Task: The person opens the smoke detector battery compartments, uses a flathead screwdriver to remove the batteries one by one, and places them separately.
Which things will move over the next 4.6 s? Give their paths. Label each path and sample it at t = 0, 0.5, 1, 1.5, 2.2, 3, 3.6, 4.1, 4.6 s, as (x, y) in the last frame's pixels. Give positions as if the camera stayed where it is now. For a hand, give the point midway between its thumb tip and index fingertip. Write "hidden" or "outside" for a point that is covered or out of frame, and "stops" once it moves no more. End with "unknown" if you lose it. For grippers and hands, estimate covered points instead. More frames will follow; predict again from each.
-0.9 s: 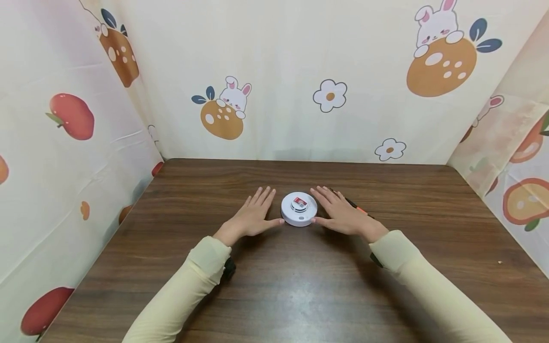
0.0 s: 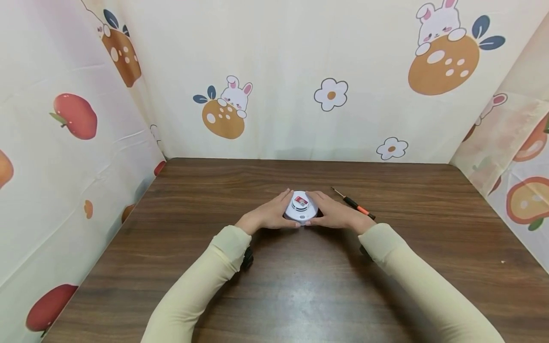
white round smoke detector: (301, 208) (301, 207) (300, 201) (300, 198) (301, 194) (301, 195) (302, 198) (303, 201) (303, 204)
left hand: (296, 207) (296, 206) (295, 200) (293, 199) (291, 195) (289, 198) (289, 199) (289, 201) (288, 205)
right hand: (306, 207) (306, 206) (308, 199) (309, 195) (314, 194) (316, 196) (317, 198) (317, 199) (317, 205)

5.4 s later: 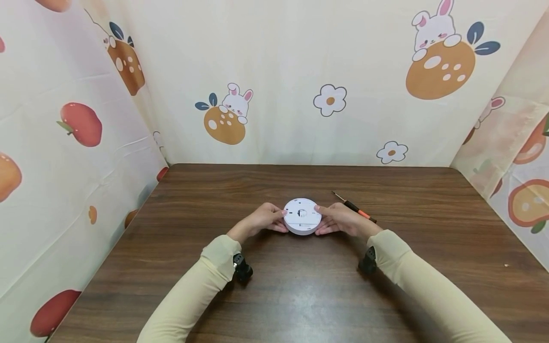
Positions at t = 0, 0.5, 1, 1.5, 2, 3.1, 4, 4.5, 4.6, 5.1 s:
white mounting cover plate: (302, 213) (302, 213) (302, 213) (302, 214) (302, 213) (302, 213) (316, 185) (330, 178) (331, 178) (338, 181)
left hand: (288, 218) (291, 204) (294, 216) stops
right hand: (316, 215) (315, 204) (313, 215) (313, 214) (313, 212) (313, 208) (331, 182) (345, 175) (347, 176) (354, 179)

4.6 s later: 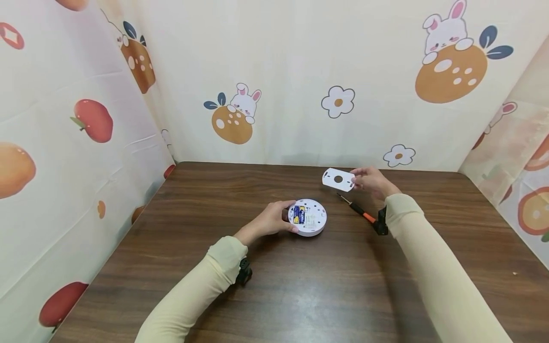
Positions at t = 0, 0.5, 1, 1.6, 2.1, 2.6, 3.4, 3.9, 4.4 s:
black and orange screwdriver: (359, 210) (359, 210) (359, 210) (359, 210) (359, 210) (360, 211) (346, 209) (344, 214) (340, 215)
blue and yellow battery: (297, 214) (297, 214) (297, 214) (297, 214) (297, 214) (297, 218) (303, 222) stops
right hand: (353, 178) (360, 181) (360, 187) (360, 187) (356, 194) (353, 207) (339, 209) (337, 218) (337, 219)

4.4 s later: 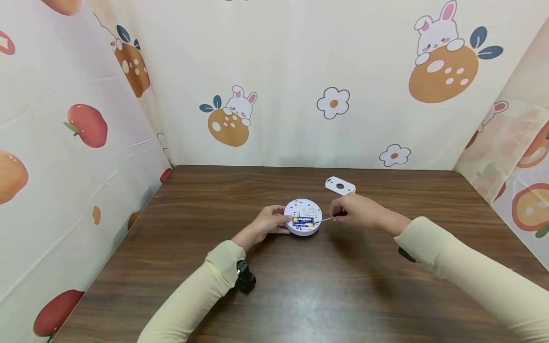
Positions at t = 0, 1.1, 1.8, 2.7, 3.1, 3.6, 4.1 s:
black and orange screwdriver: (338, 215) (336, 218) (340, 222) (339, 226) (338, 227) (339, 226) (342, 220)

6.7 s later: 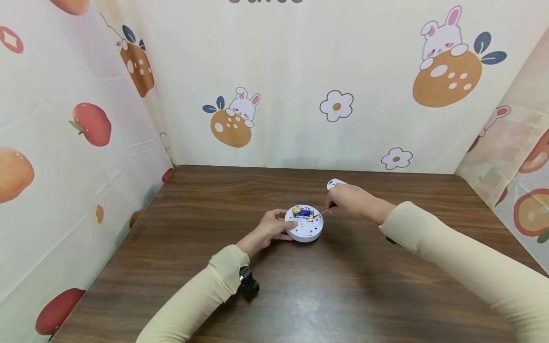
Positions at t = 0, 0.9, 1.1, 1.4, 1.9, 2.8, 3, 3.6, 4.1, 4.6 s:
black and orange screwdriver: (331, 209) (336, 217) (338, 217) (340, 219) (343, 219) (358, 213) stops
right hand: (330, 212) (333, 221) (333, 221) (333, 221) (335, 221) (346, 213) (349, 211) (350, 210) (350, 210) (340, 205)

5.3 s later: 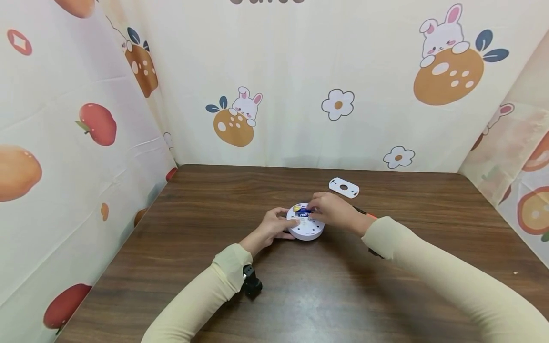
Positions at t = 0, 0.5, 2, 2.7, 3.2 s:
blue and yellow battery: (305, 212) (306, 211) (310, 186) (312, 190) (312, 191)
right hand: (309, 215) (308, 216) (313, 186) stops

